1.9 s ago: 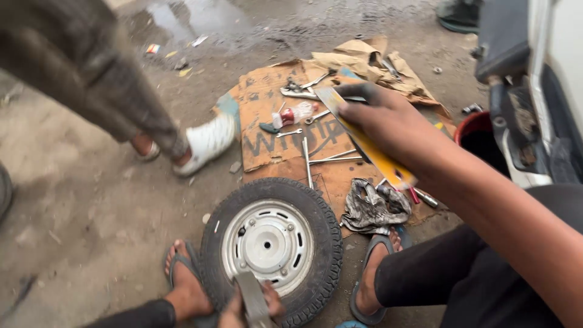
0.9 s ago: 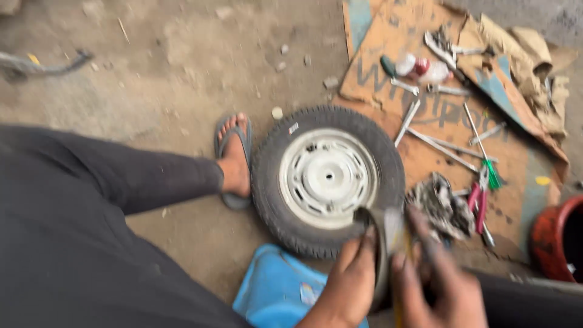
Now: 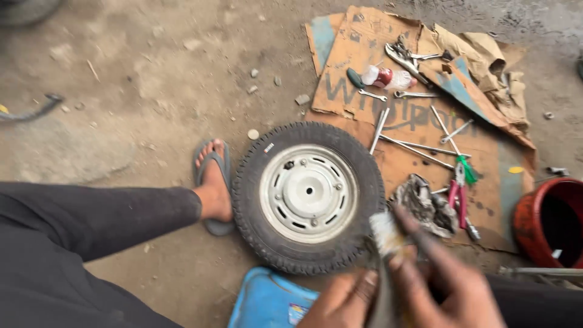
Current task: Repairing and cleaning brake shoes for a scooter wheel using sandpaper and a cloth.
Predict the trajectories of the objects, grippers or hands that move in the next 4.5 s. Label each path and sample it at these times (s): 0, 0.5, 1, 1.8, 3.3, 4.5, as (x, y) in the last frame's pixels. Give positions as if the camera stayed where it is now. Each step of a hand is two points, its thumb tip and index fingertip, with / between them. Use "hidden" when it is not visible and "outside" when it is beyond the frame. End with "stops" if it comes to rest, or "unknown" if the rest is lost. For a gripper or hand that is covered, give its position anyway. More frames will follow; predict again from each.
curved grey brake shoe: (383, 292) (358, 294) (341, 274) (364, 273) (319, 261) (399, 291)
yellow hacksaw blade: (399, 278) (381, 312) (372, 301) (383, 279) (351, 310) (413, 283)
left hand: (373, 273)/(391, 274) (359, 270)/(376, 265) (327, 242)/(358, 242) (328, 238)/(354, 243) (319, 243)/(346, 244) (378, 291)/(378, 280)
right hand: (397, 262)/(404, 214) (388, 289)/(399, 233) (373, 281)/(386, 231) (359, 279)/(369, 232) (350, 285)/(359, 243) (408, 264)/(414, 229)

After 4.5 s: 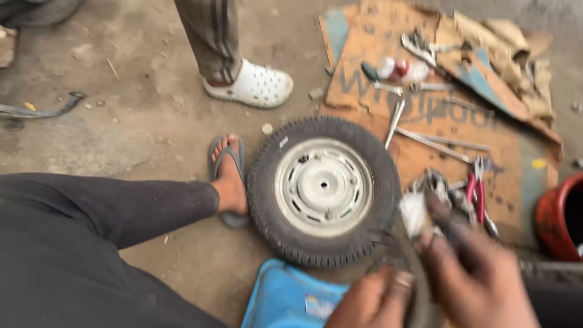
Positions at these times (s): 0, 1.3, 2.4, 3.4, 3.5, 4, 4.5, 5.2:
curved grey brake shoe: (414, 278) (363, 252) (402, 274) (419, 305) (402, 302) (413, 312) (421, 317) (408, 310)
yellow hacksaw blade: (428, 269) (413, 289) (423, 268) (444, 282) (434, 282) (438, 288) (447, 293) (442, 297)
left hand: (393, 277)/(392, 267) (349, 257)/(344, 240) (373, 277)/(373, 271) (396, 294)/(394, 290) (390, 286)/(389, 290) (376, 274)/(369, 294) (390, 282)/(375, 311) (381, 275)/(373, 303)
right hand: (423, 250)/(429, 218) (413, 278)/(408, 226) (415, 251)/(422, 204) (441, 265)/(433, 222) (439, 267)/(431, 220) (440, 280)/(434, 225) (444, 279)/(430, 222) (440, 273)/(429, 227)

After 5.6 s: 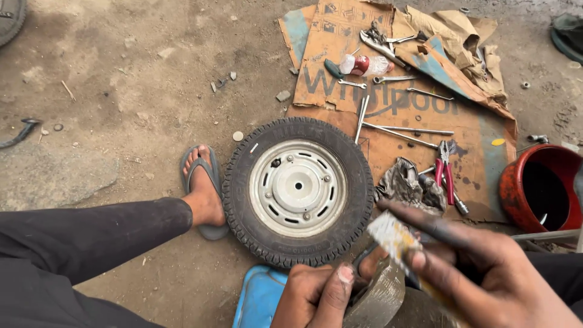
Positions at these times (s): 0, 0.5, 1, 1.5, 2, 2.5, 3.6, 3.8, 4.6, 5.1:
curved grey brake shoe: (380, 296) (377, 305) (362, 284) (360, 273) (351, 280) (365, 279) (373, 287) (371, 284) stops
yellow hacksaw blade: (424, 278) (420, 297) (473, 254) (374, 285) (371, 294) (488, 208) (474, 186) (479, 189) (482, 192) (492, 214)
left hand: (349, 275)/(344, 304) (348, 275)/(348, 298) (343, 264)/(352, 272) (361, 291)/(361, 259) (367, 302)/(351, 272) (368, 292)/(361, 265) (373, 308)/(374, 269) (372, 306)/(380, 256) (375, 305)/(372, 275) (371, 298)/(359, 286)
right hand: (417, 262)/(398, 221) (421, 271)/(406, 222) (470, 226)/(461, 184) (426, 282)/(414, 270) (399, 286)/(385, 271) (470, 238)/(497, 205) (421, 257)/(425, 210) (425, 259)/(432, 210) (420, 265)/(426, 219) (416, 282)/(421, 247)

